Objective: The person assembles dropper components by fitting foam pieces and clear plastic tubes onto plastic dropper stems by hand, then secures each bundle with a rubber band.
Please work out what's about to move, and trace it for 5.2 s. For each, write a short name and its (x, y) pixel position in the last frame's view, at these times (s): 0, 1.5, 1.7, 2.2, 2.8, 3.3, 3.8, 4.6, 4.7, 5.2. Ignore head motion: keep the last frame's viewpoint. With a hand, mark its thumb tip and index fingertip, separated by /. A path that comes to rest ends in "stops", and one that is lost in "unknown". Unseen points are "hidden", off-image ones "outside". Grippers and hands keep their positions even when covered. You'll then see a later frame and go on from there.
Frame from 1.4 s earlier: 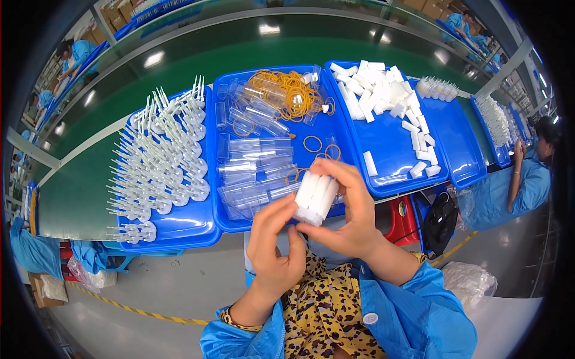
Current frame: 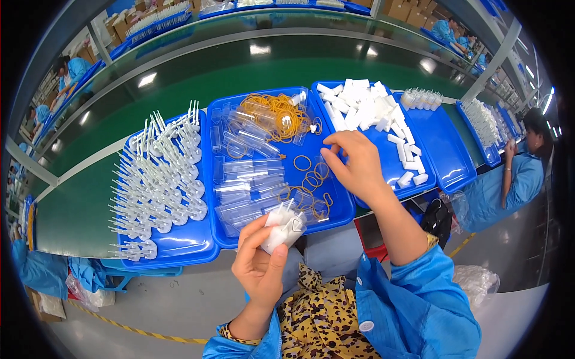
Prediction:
dropper stem bundle with white foam: (283, 228) (287, 226) (282, 226) (283, 225) (281, 225) (281, 224) (302, 216) (297, 216) (294, 224) (291, 228)
clear plastic tube: hidden (325, 202) (328, 194) (323, 215) (320, 218) (314, 218) (314, 193) hidden hidden hidden
left hand: (285, 248)/(272, 227) (298, 241)/(285, 223) (297, 239)/(284, 223) (296, 238)/(286, 222) (296, 239)/(286, 223) (295, 238)/(290, 223) (297, 237)/(292, 220) (303, 240)/(296, 235) (306, 244)/(291, 237) (302, 243)/(297, 235)
right hand: (323, 157)/(329, 143) (342, 190)/(334, 180) (344, 190)/(334, 176) (335, 217)/(332, 195) (327, 222)/(329, 202) (324, 217)/(323, 195) (297, 238)/(315, 170) (310, 216)/(308, 190) (313, 220)/(312, 203) (315, 235)/(314, 227)

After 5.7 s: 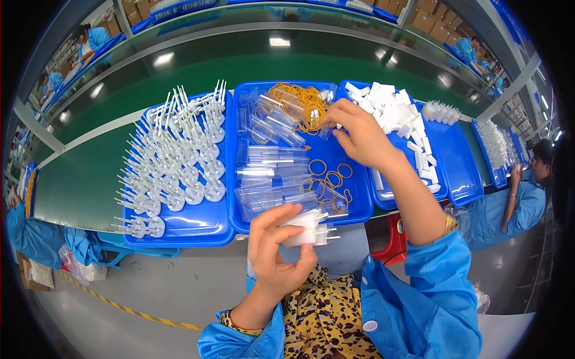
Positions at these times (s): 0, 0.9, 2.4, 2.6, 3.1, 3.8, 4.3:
dropper stem bundle with white foam: (304, 229) (344, 212) (322, 212) (322, 212) (318, 214) (332, 209) (334, 210)
clear plastic tube: (326, 129) (375, 164) (358, 215) (355, 215) (350, 212) (351, 188) (346, 185)
left hand: (306, 242)/(299, 230) (356, 224)/(347, 211) (336, 228)/(329, 210) (336, 228)/(329, 212) (331, 230)/(328, 215) (334, 234)/(335, 207) (336, 231)/(326, 209)
right hand: (336, 132)/(327, 122) (383, 162)/(369, 148) (367, 220)/(366, 199) (365, 217)/(365, 195) (358, 215)/(357, 194) (339, 220)/(356, 170) (329, 232)/(349, 163)

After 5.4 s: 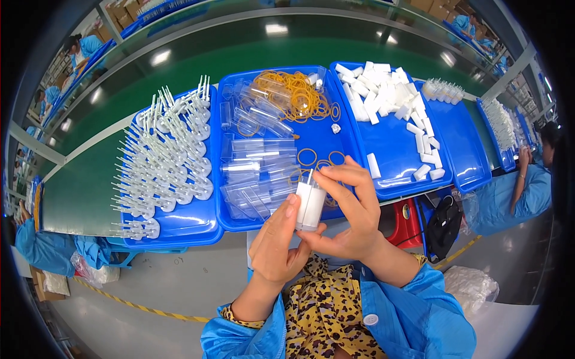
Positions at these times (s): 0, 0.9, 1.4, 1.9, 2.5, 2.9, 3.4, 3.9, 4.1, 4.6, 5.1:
dropper stem bundle with white foam: (310, 205) (254, 209) (264, 203) (290, 206) (305, 204) (299, 211) (292, 212) (290, 211) (293, 212) (295, 213) (306, 205)
clear plastic tube: hidden (282, 147) (293, 147) (344, 152) (333, 225) (325, 229) (338, 202) (323, 211) (328, 209) (326, 210) (332, 187)
left hand: (322, 223)/(290, 202) (267, 231)/(227, 203) (264, 230)/(244, 200) (294, 229)/(272, 207) (310, 220)/(297, 204) (314, 225)/(302, 211) (310, 226)/(297, 212) (308, 224)/(295, 210) (311, 225)/(299, 207) (311, 223)/(309, 211) (306, 223)/(304, 204)
right hand: (305, 228)/(320, 179) (302, 145)/(298, 128) (308, 145)/(306, 139) (351, 156)/(350, 141) (332, 210)/(323, 197) (326, 214)/(321, 207) (350, 199)/(343, 177) (332, 210)/(330, 187) (332, 209)/(333, 192) (337, 206)/(337, 195) (318, 213)/(345, 163)

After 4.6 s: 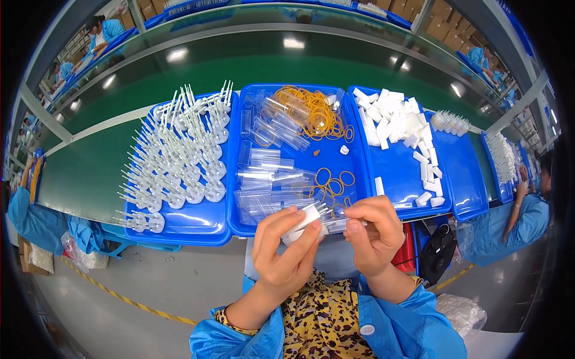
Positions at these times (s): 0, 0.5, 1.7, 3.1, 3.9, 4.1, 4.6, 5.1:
dropper stem bundle with white foam: (305, 224) (316, 218) (312, 212) (325, 214) (282, 206) (285, 206) (303, 224) (292, 215)
clear plastic tube: (336, 224) (345, 203) hidden hidden hidden hidden hidden hidden
yellow rubber band: hidden hidden hidden hidden (355, 160) (354, 162) (307, 208) (322, 219)
left hand: (318, 235)/(320, 224) (313, 235)/(315, 217) (326, 233)/(304, 220) (328, 231)/(325, 202) (267, 216)/(262, 187) (259, 211)/(270, 190) (300, 237)/(285, 205) (262, 224)/(272, 189)
right hand: (346, 222)/(347, 211) (327, 226)/(357, 183) (304, 234)/(332, 194) (342, 182)/(315, 188) (365, 155)/(363, 159) (371, 155)/(364, 163) (306, 243)/(302, 190) (369, 211)/(359, 215)

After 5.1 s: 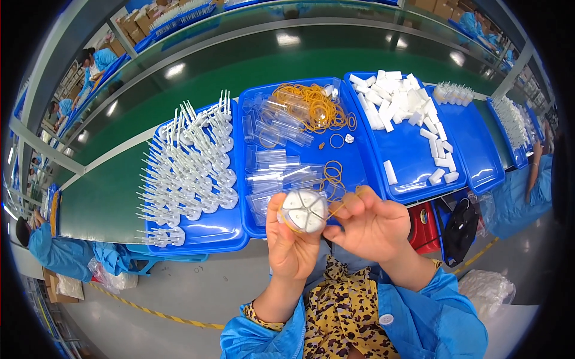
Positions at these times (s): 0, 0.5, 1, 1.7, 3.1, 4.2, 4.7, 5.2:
dropper stem bundle with white foam: (304, 212) (326, 226) (302, 214) (384, 192) (485, 138) (440, 103) (447, 103) (447, 103)
yellow rubber band: (331, 212) (330, 224) (282, 219) (387, 182) (477, 134) hidden hidden hidden
left hand: (275, 224)/(282, 189) (337, 244)/(318, 234) (279, 235)/(268, 194) (323, 228)/(340, 191) (334, 225)/(344, 212) (359, 232)/(365, 223) (168, 258)/(165, 256) (174, 233)/(165, 231)
right hand: (378, 198)/(367, 204) (349, 243)/(337, 188) (359, 243)/(352, 173) (408, 174)/(380, 168) (485, 132)/(468, 123) (439, 114)/(440, 112) (433, 161)/(432, 148) (426, 159)/(423, 148)

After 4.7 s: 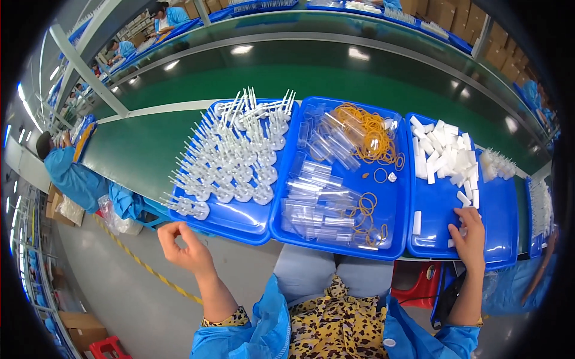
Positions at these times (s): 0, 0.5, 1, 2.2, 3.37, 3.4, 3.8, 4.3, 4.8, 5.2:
plastic dropper stem with prongs: (198, 210) (199, 198) (237, 225) (362, 245) (370, 241) (370, 240) (356, 240) (370, 248) (362, 242) (372, 245)
white foam piece: hidden (456, 211) (449, 205) (387, 239) (367, 250) (366, 251) (350, 249) (375, 259) (366, 255) (370, 257)
white foam piece: hidden hidden hidden (456, 243) (456, 243) (456, 243) (455, 243) (453, 238) (397, 247) (377, 250)
left hand: (185, 225)/(183, 222) (199, 204)/(191, 199) (224, 228)/(224, 219) (350, 263)/(362, 247) (360, 266)/(363, 243) (360, 266)/(363, 243) (351, 262)/(345, 243) (361, 260)/(365, 250) (353, 257)/(359, 248) (365, 269)/(362, 245)
right hand: (458, 223)/(462, 211) (453, 218)/(454, 207) (444, 214)/(450, 203) (397, 234)/(402, 225) (376, 247)/(384, 241) (375, 247)/(384, 242) (457, 243)/(460, 232) (449, 235)/(453, 228) (405, 246)/(413, 233) (384, 257)/(390, 247)

